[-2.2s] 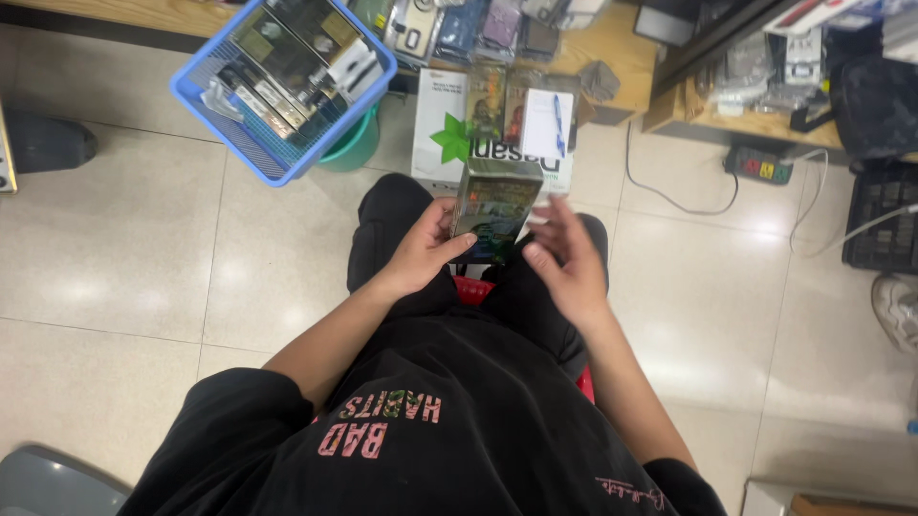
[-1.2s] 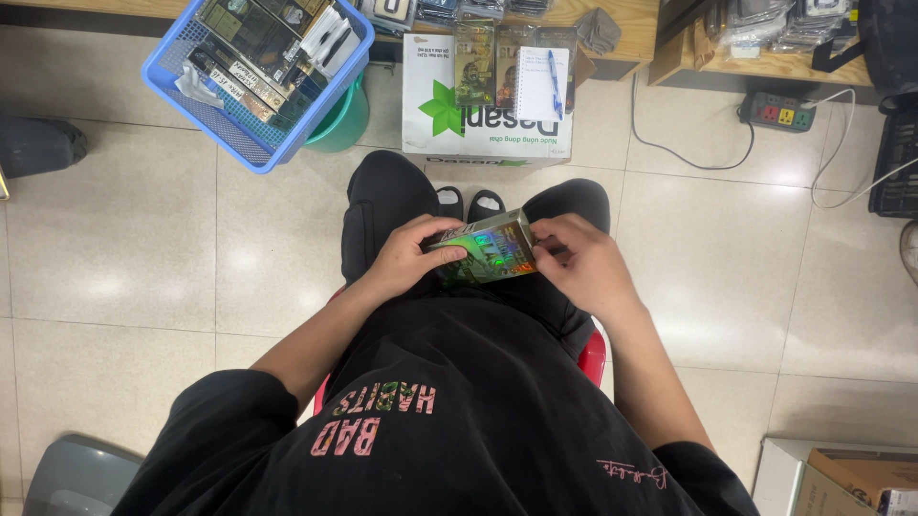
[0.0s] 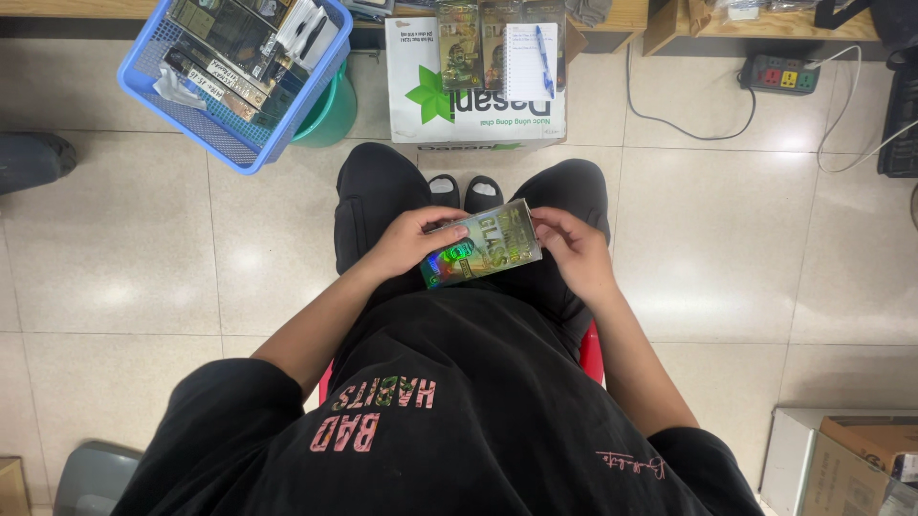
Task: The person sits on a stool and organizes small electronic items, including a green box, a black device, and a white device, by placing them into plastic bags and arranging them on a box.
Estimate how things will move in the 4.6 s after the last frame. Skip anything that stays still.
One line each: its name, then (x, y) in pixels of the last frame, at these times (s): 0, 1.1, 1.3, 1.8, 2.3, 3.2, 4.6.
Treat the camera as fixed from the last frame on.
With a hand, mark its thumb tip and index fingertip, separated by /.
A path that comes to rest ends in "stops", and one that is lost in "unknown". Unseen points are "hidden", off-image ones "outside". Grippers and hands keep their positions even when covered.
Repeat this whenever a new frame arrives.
holographic green screen protector box: (480, 244) (443, 216) (420, 203) (395, 79) (393, 56) (405, 35) (405, 35)
stack of white sleeves: hidden (519, 215) (536, 202) (565, 191) (566, 191) (508, 193) (414, 88)
left hand: (469, 243)/(473, 223) (429, 208)/(422, 181) (401, 197)/(396, 174) (385, 92)/(375, 98) (400, 72)/(372, 78) (461, 136)/(502, 158) (416, 97)/(396, 97)
right hand: (546, 234)/(538, 219) (501, 225)/(506, 211) (544, 213)/(553, 197) (583, 201)/(591, 187) (583, 200)/(589, 184) (517, 203)/(533, 187) (544, 177)/(547, 178)

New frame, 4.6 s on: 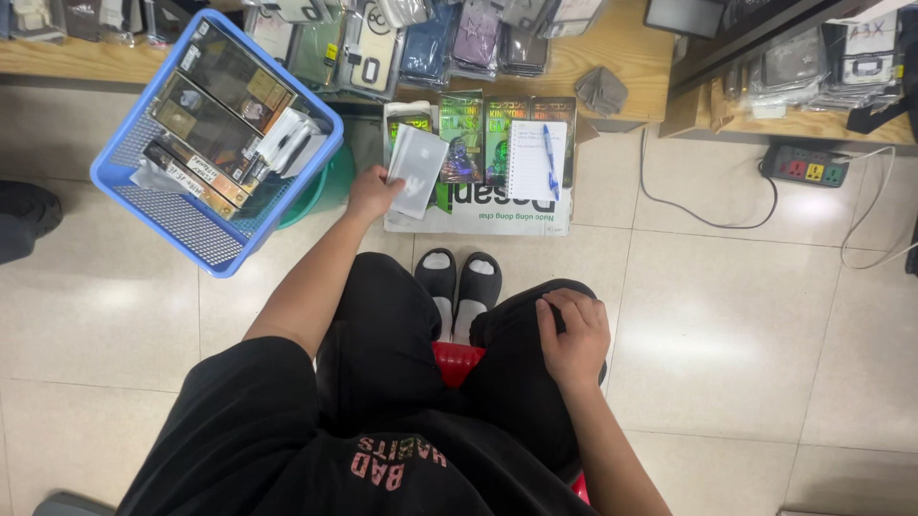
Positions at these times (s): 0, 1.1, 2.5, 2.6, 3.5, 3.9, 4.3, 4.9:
single white sleeve: hidden hidden (459, 223) (460, 248) (450, 274) (455, 277) (463, 328) (461, 403)
left hand: (416, 183)/(396, 178) (425, 172)/(396, 158) (460, 250)/(450, 225) (461, 271)/(450, 249) (445, 292)/(443, 269) (455, 302)/(454, 278) (438, 339)/(452, 323) (467, 395)/(503, 407)
right hand: (544, 307)/(547, 306) (547, 301)/(550, 305) (521, 311)/(527, 297) (500, 318)/(500, 299) (496, 319)/(500, 309) (495, 314)/(497, 306) (546, 323)/(545, 322) (590, 322)/(591, 325)

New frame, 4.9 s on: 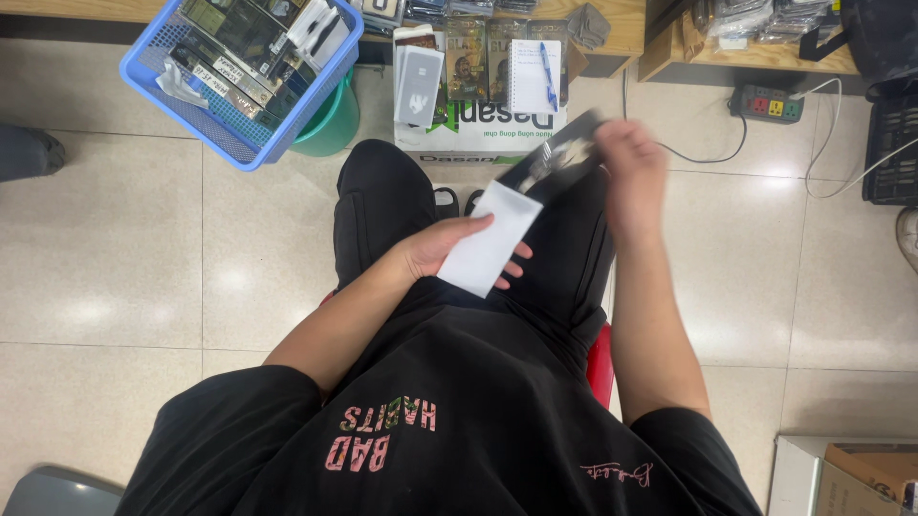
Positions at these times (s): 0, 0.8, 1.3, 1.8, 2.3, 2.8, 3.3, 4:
single white sleeve: (489, 239) (476, 240) (471, 210) (499, 262) (468, 243) (477, 286) (460, 274) (471, 277)
black glass screen protector: (552, 158) (499, 196) (503, 206) (493, 216) (503, 225) (487, 231) (483, 216) (483, 221)
left hand: (495, 224)/(527, 243) (486, 202)/(518, 221) (505, 225)/(503, 208) (484, 184)/(528, 208) (484, 198)/(514, 219) (476, 195)/(518, 228) (440, 179)/(488, 205) (475, 177)/(514, 201)
right hand: (603, 139)/(604, 142) (543, 169)/(543, 168) (550, 179)/(547, 175) (528, 186)/(528, 176) (535, 190)/(536, 182) (513, 207)/(533, 164) (460, 291)/(455, 214) (478, 254)/(486, 170)

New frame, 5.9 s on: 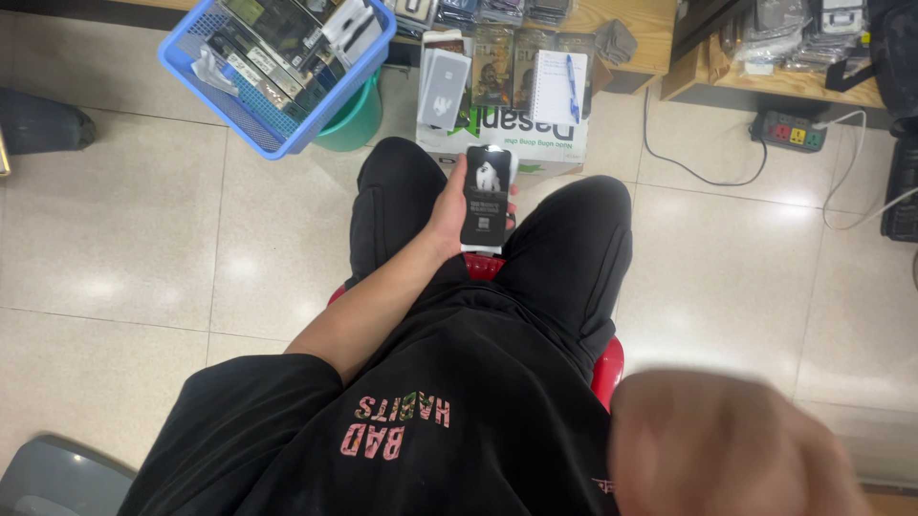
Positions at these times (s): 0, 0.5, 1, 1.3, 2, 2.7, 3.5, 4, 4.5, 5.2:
single white sleeve: (482, 249) (494, 198) (511, 128) (488, 113) (510, 134) (532, 155) (510, 136) (508, 163) (518, 144) (510, 125)
black glass screen protector: (486, 196) (510, 214) (485, 173) (476, 162) (506, 211) (497, 217) (505, 204) (511, 227) (495, 200) (508, 205)
left hand: (466, 161)/(515, 183) (497, 171)/(533, 196) (444, 131)/(508, 149) (427, 134)/(491, 144) (485, 153)/(541, 206) (480, 169)/(532, 215) (489, 150)/(544, 195) (469, 169)/(518, 219) (443, 154)/(524, 190) (496, 150)/(539, 192)
right hand: outside/(803, 512) (513, 261)/(515, 184) (490, 316)/(476, 247) (469, 295)/(472, 222) (535, 258)/(548, 170) (520, 291)/(518, 211) (508, 324)/(498, 237) (509, 287)/(514, 185) (489, 352)/(471, 260) (514, 248)/(534, 149)

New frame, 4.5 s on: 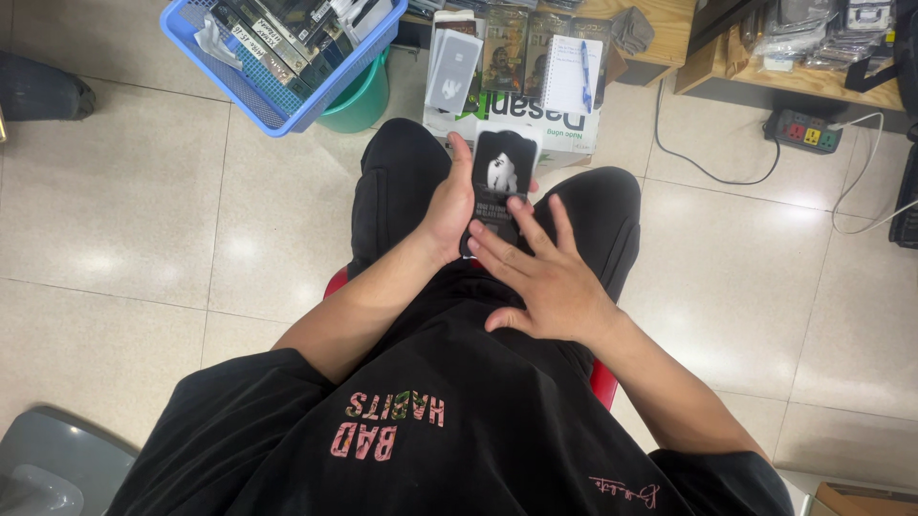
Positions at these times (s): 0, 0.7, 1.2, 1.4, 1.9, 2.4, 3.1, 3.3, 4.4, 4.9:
single white sleeve: (525, 133) (517, 114) (512, 100) (498, 92) (498, 120) (503, 125) (475, 122) (480, 143) (491, 189) (506, 119)
black glass screen protector: (499, 191) (512, 196) (493, 169) (481, 161) (506, 184) (513, 181) (480, 178) (499, 188) (517, 176) (509, 182)
left hand: (448, 141)/(529, 181) (503, 139)/(545, 184) (455, 112)/(503, 141) (443, 110)/(508, 138) (459, 136)/(521, 161) (481, 162)/(514, 147) (423, 120)/(508, 119) (426, 112)/(510, 111) (478, 139)/(552, 149) (469, 140)/(544, 148)
right hand: (487, 344)/(472, 250) (517, 240)/(541, 140) (488, 294)/(495, 189) (477, 339)/(470, 238) (480, 239)/(511, 143) (503, 217)/(529, 137) (470, 255)/(487, 197) (531, 241)/(529, 208) (535, 205)/(543, 217) (522, 207)/(523, 234)

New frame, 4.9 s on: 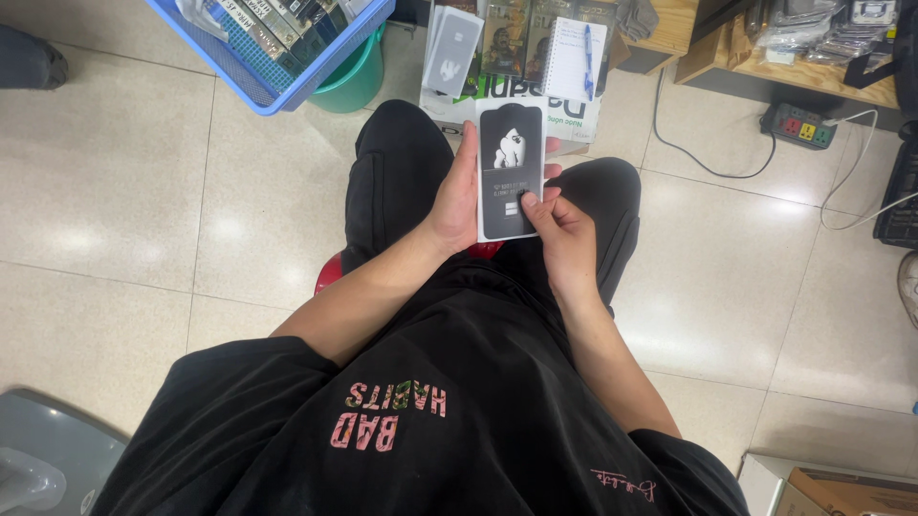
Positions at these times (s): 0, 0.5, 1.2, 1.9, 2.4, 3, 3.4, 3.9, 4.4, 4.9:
single white sleeve: (509, 105) (527, 122) (494, 251) (513, 75) (520, 90) (554, 131) (554, 120) (557, 129) (547, 119) (563, 132)
black glass screen protector: (511, 171) (511, 189) (514, 200) (498, 138) (504, 161) (506, 177) (508, 163) (504, 181) (500, 168) (506, 175)
left hand: (471, 125)/(547, 137) (492, 136)/(544, 165) (474, 134)/(529, 169) (451, 88)/(536, 117) (478, 99)/(543, 130) (492, 109)/(503, 128) (485, 93)/(553, 130) (495, 108)/(537, 161) (486, 102)/(543, 144) (498, 102)/(543, 166)
right hand: (522, 197)/(522, 225) (534, 224)/(563, 162) (497, 264)/(510, 162) (477, 296)/(480, 212) (572, 241)/(594, 160) (513, 268)/(512, 182) (530, 278)/(522, 199) (515, 247)/(525, 157) (506, 303)/(493, 229) (508, 301)/(489, 231)

